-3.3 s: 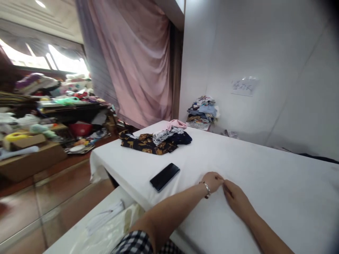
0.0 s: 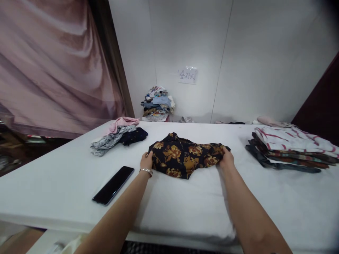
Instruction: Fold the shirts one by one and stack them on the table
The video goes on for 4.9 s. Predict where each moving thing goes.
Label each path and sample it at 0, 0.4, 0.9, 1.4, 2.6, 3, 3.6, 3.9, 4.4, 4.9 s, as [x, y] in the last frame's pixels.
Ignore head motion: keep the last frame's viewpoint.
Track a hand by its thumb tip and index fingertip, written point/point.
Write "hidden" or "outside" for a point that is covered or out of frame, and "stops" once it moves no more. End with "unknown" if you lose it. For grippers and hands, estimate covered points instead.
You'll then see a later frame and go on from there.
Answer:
black and gold floral shirt: [184, 157] [177, 152] [177, 152] [184, 156] [191, 166] [198, 171] [200, 173] [197, 172] [197, 174] [199, 171]
left hand: [152, 151]/[151, 150] [146, 137]/[146, 135] [207, 163]/[213, 162] [167, 150]/[165, 149] [164, 154]/[165, 153] [151, 149]/[148, 145] [167, 155]/[169, 156] [157, 152]/[159, 151] [181, 159]/[180, 153] [151, 141]/[152, 141]
right hand: [223, 146]/[222, 146] [210, 148]/[209, 145] [208, 146]/[209, 140] [210, 148]/[208, 147] unknown

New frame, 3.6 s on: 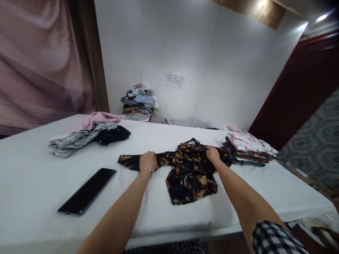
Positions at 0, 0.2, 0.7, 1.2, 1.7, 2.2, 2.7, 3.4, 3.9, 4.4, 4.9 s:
black and gold floral shirt: [189, 170] [189, 169] [187, 173] [188, 170] [186, 173] [187, 171] [199, 143] [196, 148] [180, 161] stops
left hand: [154, 156]/[155, 157] [144, 153]/[144, 152] [168, 159]/[166, 154] [139, 141]/[139, 141] [138, 152]/[136, 151] [147, 150]/[146, 153] [186, 116]/[183, 111] [174, 162]/[177, 163] [127, 166]/[134, 167] [152, 174]/[162, 169] [187, 180]/[192, 175]
right hand: [208, 150]/[203, 146] [208, 147]/[201, 142] [206, 153]/[204, 152] [212, 147]/[211, 150] [211, 163]/[213, 170] [204, 150]/[203, 156] [226, 135]/[225, 137] [211, 177]/[207, 174] [196, 192]/[195, 198] [207, 184]/[199, 188] [191, 182]/[185, 172]

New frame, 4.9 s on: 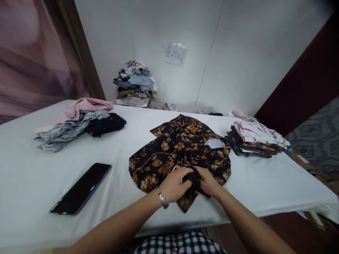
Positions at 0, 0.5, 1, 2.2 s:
black and gold floral shirt: [179, 154] [182, 147] [182, 153] [179, 149]
left hand: [187, 179]/[193, 173] [140, 169]/[142, 173] [143, 144]/[140, 145] [145, 167]/[149, 163]
right hand: [191, 179]/[185, 169] [217, 165]/[214, 158] [216, 165]/[212, 166] [249, 174]/[242, 179]

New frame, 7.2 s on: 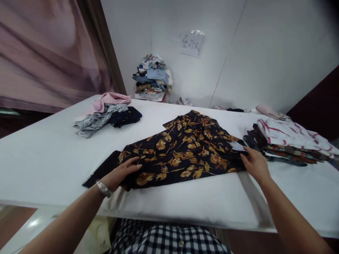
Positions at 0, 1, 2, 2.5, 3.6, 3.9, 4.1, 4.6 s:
black and gold floral shirt: [183, 152] [192, 148] [187, 151] [191, 149] [187, 147] [183, 150] [186, 149] [188, 153]
left hand: [144, 165]/[141, 157] [110, 184]/[118, 181] [161, 154]/[161, 150] [207, 127]/[208, 123] [157, 132]/[161, 123] [150, 148]/[150, 144] [156, 152]/[150, 145] [145, 152]/[142, 152]
right hand: [240, 155]/[240, 148] [210, 167]/[207, 158] [215, 156]/[211, 154] [222, 156]/[218, 154] [224, 158]/[222, 155] [223, 158]/[220, 156] [226, 158]/[223, 157] [232, 153]/[234, 157]

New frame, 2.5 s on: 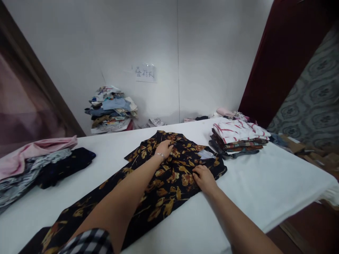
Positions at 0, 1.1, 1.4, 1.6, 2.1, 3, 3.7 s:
black and gold floral shirt: [162, 178] [152, 180] [149, 184] [152, 183] [151, 189] [149, 190] [154, 186]
left hand: [173, 147]/[173, 142] [100, 181]/[109, 164] [97, 205]/[101, 196] [106, 208]/[99, 199] [80, 220]/[78, 220] [94, 247]/[94, 229] [126, 211]/[122, 205]
right hand: [194, 173]/[191, 172] [197, 174]/[195, 171] [197, 174]/[194, 172] [198, 174]/[196, 174] [202, 167]/[204, 169] [204, 171]/[207, 169] [201, 173]/[206, 171]

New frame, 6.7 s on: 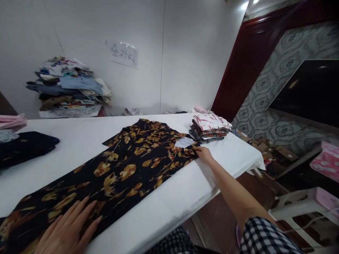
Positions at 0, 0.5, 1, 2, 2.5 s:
right hand: [197, 152]/[193, 151] [193, 151]/[191, 152] [192, 152]/[188, 152] [189, 143]/[188, 145] [197, 151]/[193, 149]

